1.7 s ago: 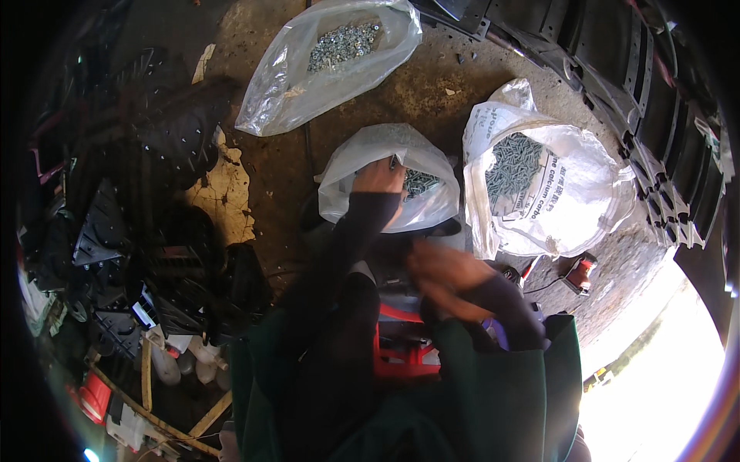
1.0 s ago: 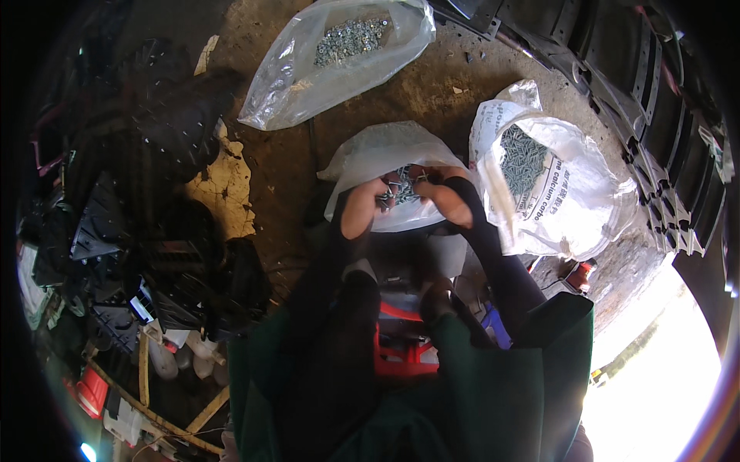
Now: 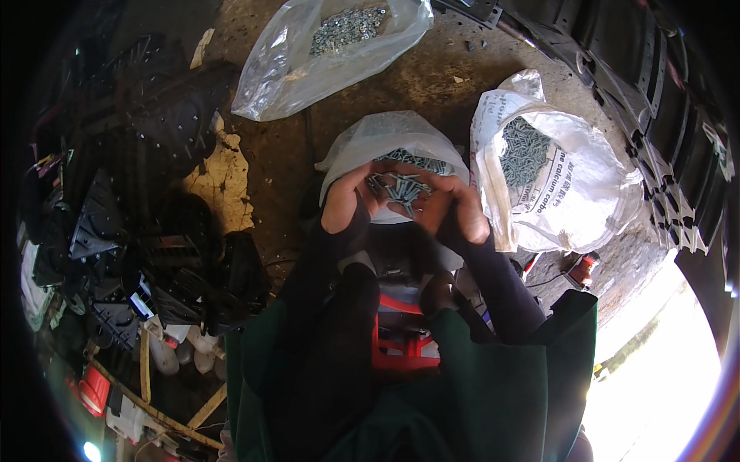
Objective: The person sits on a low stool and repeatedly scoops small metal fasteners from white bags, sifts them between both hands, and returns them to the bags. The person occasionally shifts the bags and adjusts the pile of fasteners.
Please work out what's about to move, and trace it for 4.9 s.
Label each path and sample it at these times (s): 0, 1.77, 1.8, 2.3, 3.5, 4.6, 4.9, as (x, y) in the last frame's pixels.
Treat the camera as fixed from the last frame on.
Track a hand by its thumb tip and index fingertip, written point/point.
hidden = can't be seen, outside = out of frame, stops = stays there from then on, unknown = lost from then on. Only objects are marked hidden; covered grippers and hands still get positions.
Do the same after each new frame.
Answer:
handful of silver screws: (399, 189) (403, 187) (407, 190) (574, 220) hidden hidden hidden
left hand: (365, 161)/(383, 153) (367, 193)/(381, 185) (361, 191)/(375, 182) (373, 189)/(393, 177) (384, 209)/(400, 190) (299, 36)/(316, 34) (348, 103)/(371, 97)
right hand: (440, 177)/(397, 167) (427, 162)/(400, 168) (427, 165)/(400, 172) (603, 230)/(567, 194) (413, 169)/(375, 177) (394, 45)/(385, 7) (424, 152)/(400, 118)

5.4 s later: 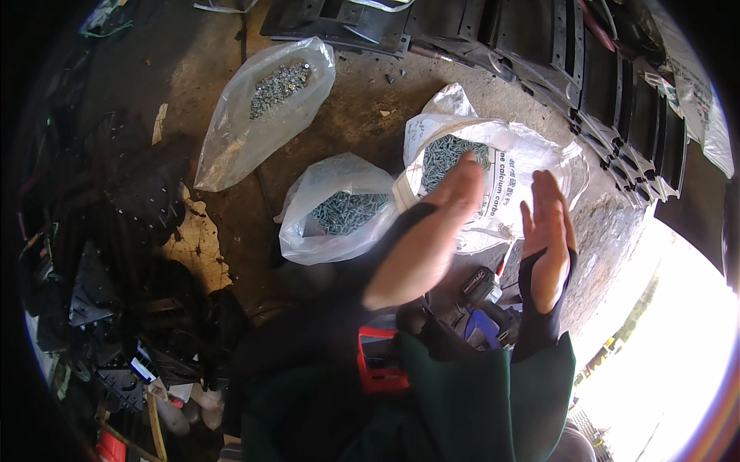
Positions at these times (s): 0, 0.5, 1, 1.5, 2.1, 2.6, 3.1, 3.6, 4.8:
handful of silver screws: hidden hidden hidden (357, 230) (349, 233) (348, 238) (496, 260) hidden hidden
left hand: (469, 162)/(468, 159) (299, 238)/(271, 229) (306, 236)/(292, 223) (327, 216)/(341, 210) (321, 214)/(350, 207) (279, 208)/(344, 203) (406, 192)/(495, 222) (262, 217)/(292, 196) (325, 238)/(307, 213)
right hand: (564, 198)/(546, 170) (359, 229)/(348, 214) (340, 224)/(336, 217) (361, 237)/(352, 225) (386, 192)/(352, 216) (414, 189)/(360, 209) (587, 234)/(513, 232) (382, 294)/(373, 281) (356, 212)/(354, 200)

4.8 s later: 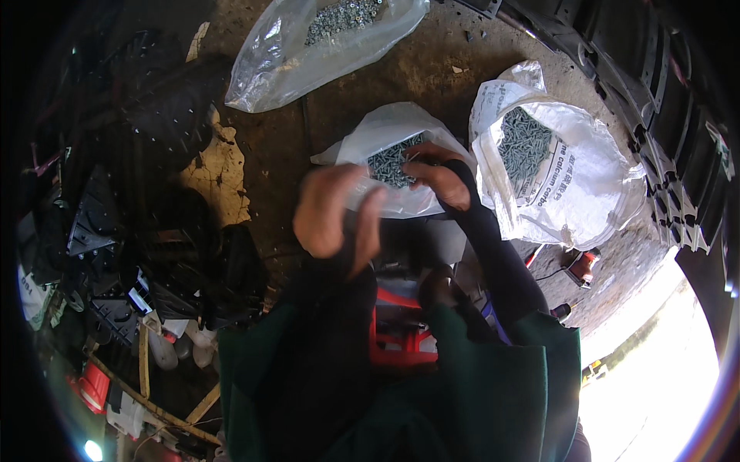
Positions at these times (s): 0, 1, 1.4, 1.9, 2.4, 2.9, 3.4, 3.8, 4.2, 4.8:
handful of silver screws: (414, 159) (402, 188) (400, 185) (398, 183) (409, 205) hidden hidden hidden hidden hidden
handful of silver screws: hidden hidden hidden hidden hidden hidden hidden hidden (417, 169) (402, 190)
left hand: (376, 188)/(362, 156) (379, 165)/(404, 159) (369, 166)/(394, 156) (363, 161)/(399, 155) (367, 174)/(415, 170) (542, 172)/(526, 156) (348, 176)/(315, 148) (350, 176)/(335, 147) (390, 183)/(382, 157) (374, 164)/(398, 161)
right hand: (406, 166)/(405, 154) (461, 168)/(422, 170) (475, 160)/(429, 162) (484, 158)/(432, 161) (524, 196)/(459, 181) (620, 219)/(605, 188) (404, 181)/(397, 159) (377, 185)/(376, 180) (412, 177)/(407, 164) (445, 169)/(396, 169)

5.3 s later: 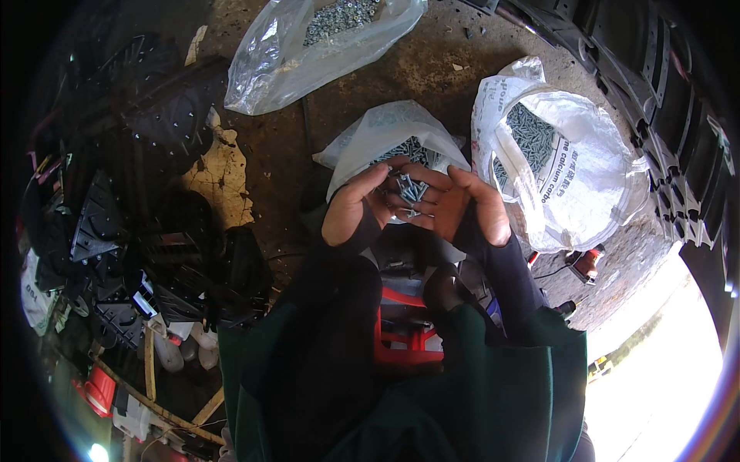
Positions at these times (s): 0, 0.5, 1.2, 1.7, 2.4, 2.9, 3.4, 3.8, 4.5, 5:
handful of silver screws: hidden hidden hidden hidden hidden hidden (419, 175) (403, 188) (400, 187) (398, 183)
left hand: (379, 166)/(400, 160) (377, 171)/(394, 165) (521, 122)/(518, 140) (359, 196)/(336, 175) (360, 171)/(350, 156) (363, 161)/(357, 153) (392, 159)/(402, 152) (385, 155)/(416, 155) (385, 160)/(411, 160) (384, 161)/(403, 162)
right hand: (455, 166)/(403, 170) (460, 165)/(414, 174) (609, 203)/(580, 180) (410, 202)/(407, 177) (396, 163)/(398, 121) (397, 141)/(389, 129) (437, 183)/(413, 160) (449, 177)/(405, 173) (418, 222)/(401, 189) (442, 217)/(434, 183)

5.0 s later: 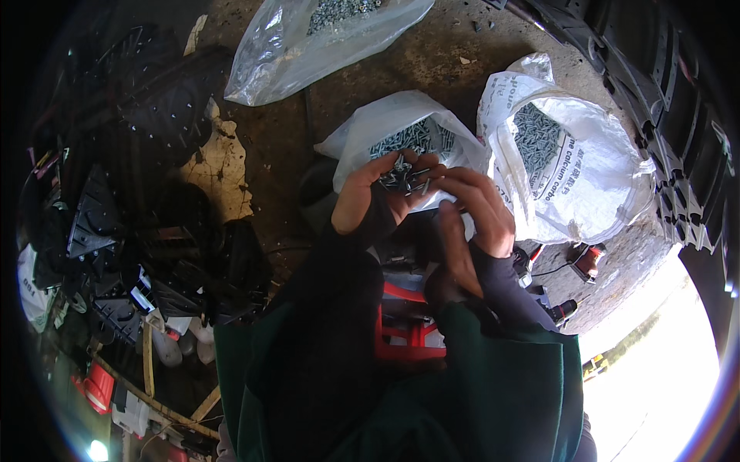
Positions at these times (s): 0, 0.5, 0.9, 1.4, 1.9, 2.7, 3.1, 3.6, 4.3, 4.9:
handful of silver screws: (404, 177) (407, 182) (409, 179) (411, 176) (416, 170) (613, 236) hidden hidden hidden hidden
handful of silver screws: hidden hidden hidden hidden hidden hidden hidden (401, 174) (405, 181) (402, 192)
left hand: (390, 155)/(410, 155) (387, 170)/(405, 154) (373, 165)/(411, 158) (351, 157)/(409, 159) (344, 158)/(411, 167) (424, 194)/(427, 159) (417, 169)/(424, 148) (391, 161)/(408, 155) (390, 169)/(409, 159) (407, 188)/(421, 180)
right hand: (449, 213)/(442, 178) (437, 137)/(400, 141) (442, 137)/(403, 138) (436, 139)/(401, 140) (421, 148)/(391, 152) (630, 220)/(597, 210) (564, 282)/(547, 244) (440, 162)/(432, 150) (425, 152)/(399, 150) (427, 156)/(399, 161)

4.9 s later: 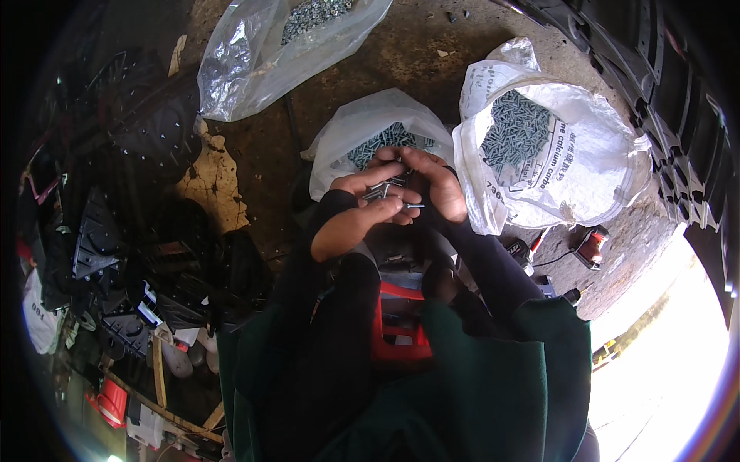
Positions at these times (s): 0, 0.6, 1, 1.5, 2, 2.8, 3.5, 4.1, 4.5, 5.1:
handful of silver screws: (386, 192) (370, 198) (358, 190) (384, 185) (368, 185) hidden hidden hidden (354, 193) (351, 186)
left hand: (390, 188)/(406, 179) (367, 178)/(380, 179) (377, 176)/(383, 169) (350, 164)/(358, 161) (358, 165)/(381, 156) (379, 211)/(396, 193) (381, 205)/(390, 196) (380, 198)/(386, 192) (346, 179)/(365, 171) (367, 189)/(380, 167)
right hand: (408, 154)/(382, 161) (401, 158)/(373, 169) (398, 151)/(372, 169) (413, 150)/(363, 170) (569, 188)/(551, 166) (399, 221)/(393, 208) (405, 215)/(405, 205) (399, 216)/(401, 201) (471, 269)/(488, 250) (396, 239)/(395, 228)

